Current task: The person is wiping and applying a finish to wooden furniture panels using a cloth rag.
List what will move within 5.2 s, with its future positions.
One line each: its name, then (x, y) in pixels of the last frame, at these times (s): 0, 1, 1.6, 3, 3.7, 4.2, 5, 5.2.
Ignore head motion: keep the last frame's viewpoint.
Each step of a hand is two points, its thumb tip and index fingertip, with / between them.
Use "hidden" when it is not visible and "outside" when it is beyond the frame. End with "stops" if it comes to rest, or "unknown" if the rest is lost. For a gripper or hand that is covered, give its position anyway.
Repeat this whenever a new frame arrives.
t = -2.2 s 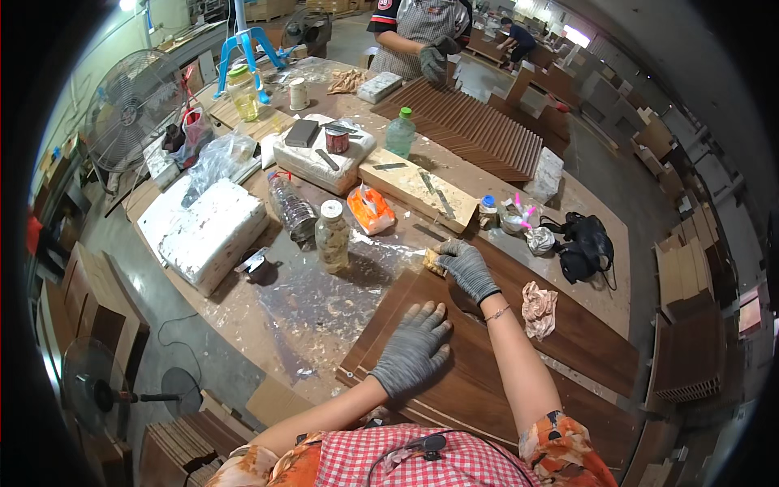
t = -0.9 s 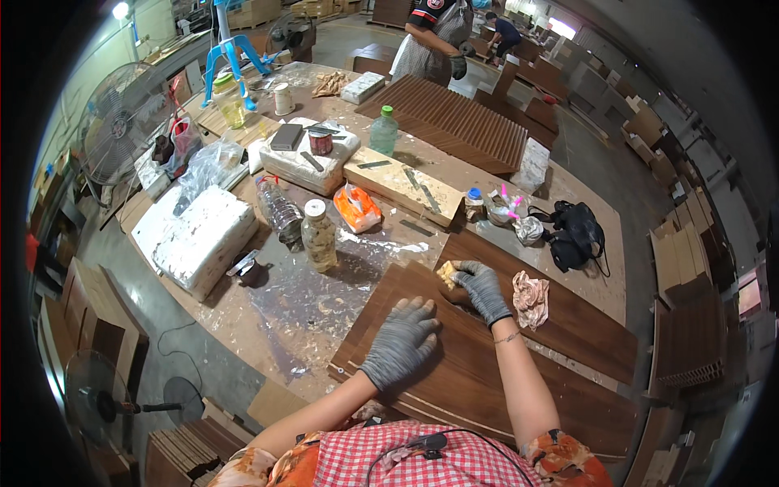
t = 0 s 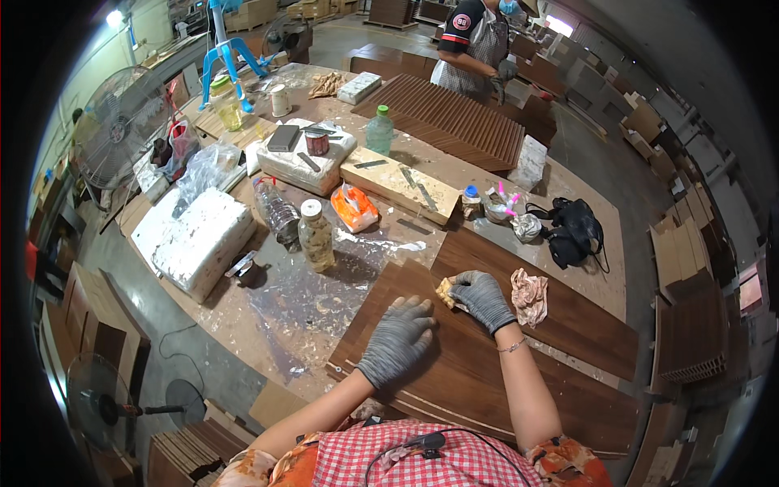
small yellow-brown stained rag: (446, 291) (466, 301) (492, 321) (593, 381) (632, 404) (633, 404) (580, 368) (563, 351)
left hand: (428, 334)/(432, 321) (427, 331)/(430, 319) (422, 329)/(426, 321) (387, 288)/(390, 278) (349, 280)/(351, 263) (349, 278)/(351, 263) (394, 303)/(399, 292) (406, 308)/(412, 300)
right hand: (450, 288)/(450, 284) (471, 299)/(474, 296) (496, 318)/(497, 320) (597, 378)/(599, 380) (634, 399)/(634, 401) (637, 400)/(639, 404) (580, 362)/(585, 366) (567, 347)/(568, 351)

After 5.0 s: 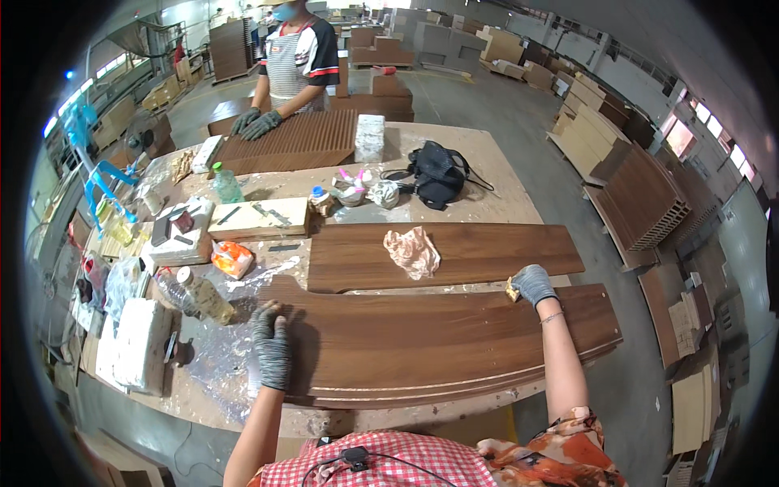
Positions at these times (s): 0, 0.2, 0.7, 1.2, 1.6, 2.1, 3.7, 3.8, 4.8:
small yellow-brown stained rag: (512, 289) (479, 283) (353, 329) (317, 328) (276, 332) (271, 333) (266, 321) (266, 317) (259, 306)
crumpled pale pink cloth: (411, 252) (411, 252) (411, 252) (411, 252) (413, 254) (323, 302) (519, 300) (512, 301) (601, 306)
left hand: (280, 322)/(280, 311) (288, 321)/(290, 311) (354, 356)/(338, 330) (330, 347)/(315, 328) (289, 339)/(271, 325) (287, 338)/(271, 330) (279, 326)/(272, 317) (280, 322)/(274, 314) (276, 313)/(268, 302)
right hand: (508, 283)/(516, 284) (479, 277)/(484, 280) (370, 324)/(355, 320) (336, 329)/(325, 321) (406, 254)/(409, 249) (319, 324)/(312, 307) (495, 294)/(499, 282) (489, 295)/(492, 288) (597, 291)/(598, 290)

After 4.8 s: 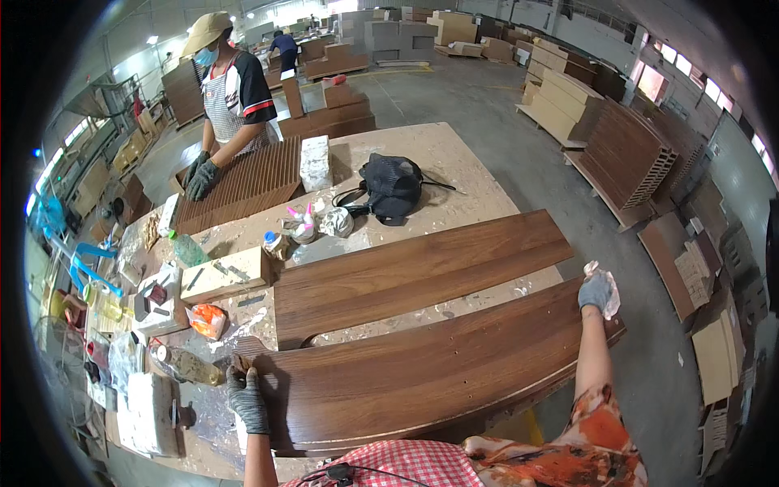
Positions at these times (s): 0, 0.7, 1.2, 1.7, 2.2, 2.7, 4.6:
small yellow-brown stained rag: (241, 363) (232, 360) (237, 355) (241, 353) (240, 355) (224, 366) (242, 416)
crumpled pale pink cloth: (602, 290) (536, 323) (538, 360) (616, 318) (421, 351) (407, 342) (537, 313)
left hand: (258, 366)/(249, 357) (243, 367)/(233, 357) (245, 364)/(238, 354) (251, 360)/(243, 350) (252, 360)/(245, 353) (233, 367)/(226, 360) (233, 416)/(212, 404)
right hand: (595, 275)/(596, 274) (513, 322)/(509, 323) (517, 360)/(528, 343) (604, 308)/(611, 301) (394, 359)/(399, 344) (388, 352)/(385, 334) (519, 305)/(511, 297)

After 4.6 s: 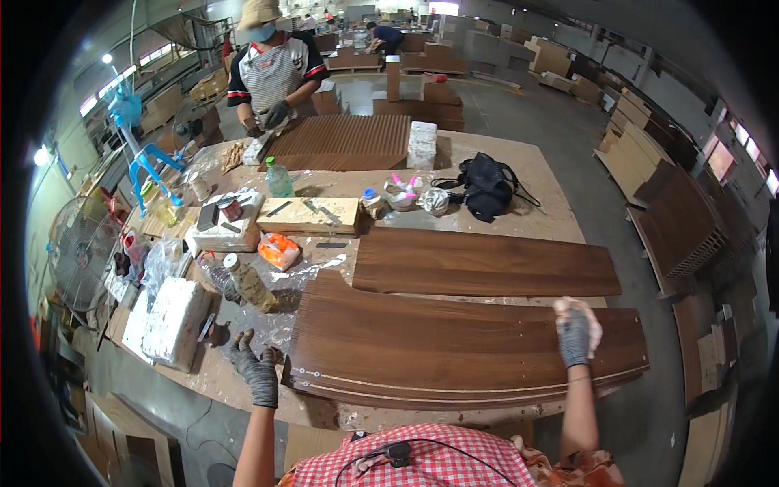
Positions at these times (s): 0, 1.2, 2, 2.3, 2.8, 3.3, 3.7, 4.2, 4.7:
crumpled pale pink cloth: (579, 324) (638, 371) (579, 414) (514, 427) (515, 419) (513, 419) (537, 410) (552, 383) (528, 370)
long notched dark wood panel: (463, 348) (463, 348) (465, 356) (457, 355) (461, 357) (463, 354) (457, 349) (458, 332) (455, 322)
left hand: (264, 351)/(248, 333) (294, 398)/(271, 367) (296, 395)/(283, 366) (297, 400)/(286, 379) (317, 408)/(311, 381) (304, 397)/(304, 379) (290, 381)/(284, 364) (286, 364)/(274, 336) (269, 314)/(265, 303)
right hand: (566, 313)/(560, 306) (618, 356)/(622, 350) (592, 405)/(590, 395) (542, 398)/(521, 404) (540, 384)/(525, 399) (535, 393)/(524, 391) (565, 372)/(555, 374) (582, 335)/(571, 351) (528, 349)/(517, 358)

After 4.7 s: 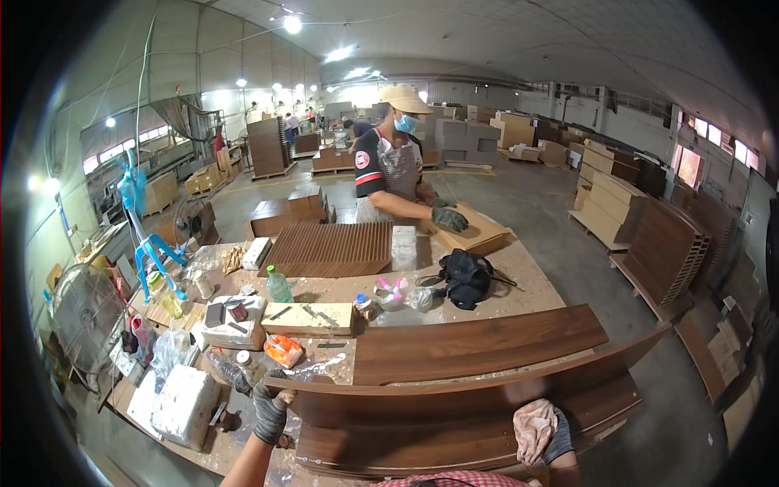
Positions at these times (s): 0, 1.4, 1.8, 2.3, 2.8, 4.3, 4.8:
crumpled pale pink cloth: (534, 430) (533, 471) (542, 468) (557, 466) (585, 390) (503, 397) (436, 416)
long notched dark wood panel: (460, 399) (486, 424) (495, 428) (491, 426) (488, 420) stops
left hand: (292, 397)/(287, 390) (322, 375)/(322, 388) (327, 392)/(324, 399) (342, 410)/(336, 409) (329, 403)/(332, 400) (342, 410)/(343, 406) (354, 408)/(351, 400)
right hand: (532, 412)/(523, 421) (558, 454)/(544, 453) (562, 449)/(554, 447) (564, 444)/(560, 445) (563, 393)/(573, 378) (516, 416)/(503, 409) (427, 415)/(427, 412)

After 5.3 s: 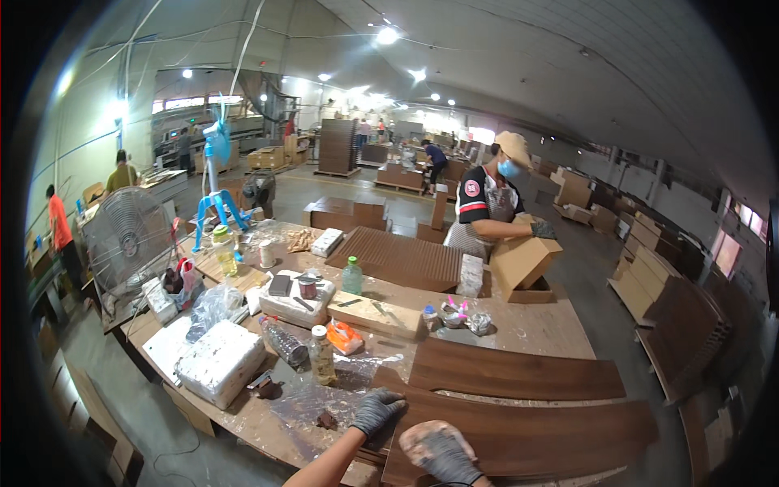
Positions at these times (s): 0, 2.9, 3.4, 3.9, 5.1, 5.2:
crumpled pale pink cloth: (433, 443) (636, 421) (645, 417) (585, 434) (628, 457) (631, 454)
left hand: (403, 404)/(402, 401) (387, 380)/(377, 381) stops
right hand: (419, 454)/(421, 455) (641, 425)/(640, 432) (644, 404)/(645, 406) (575, 429)/(583, 422) (618, 452)/(627, 447) (626, 450)/(634, 445)

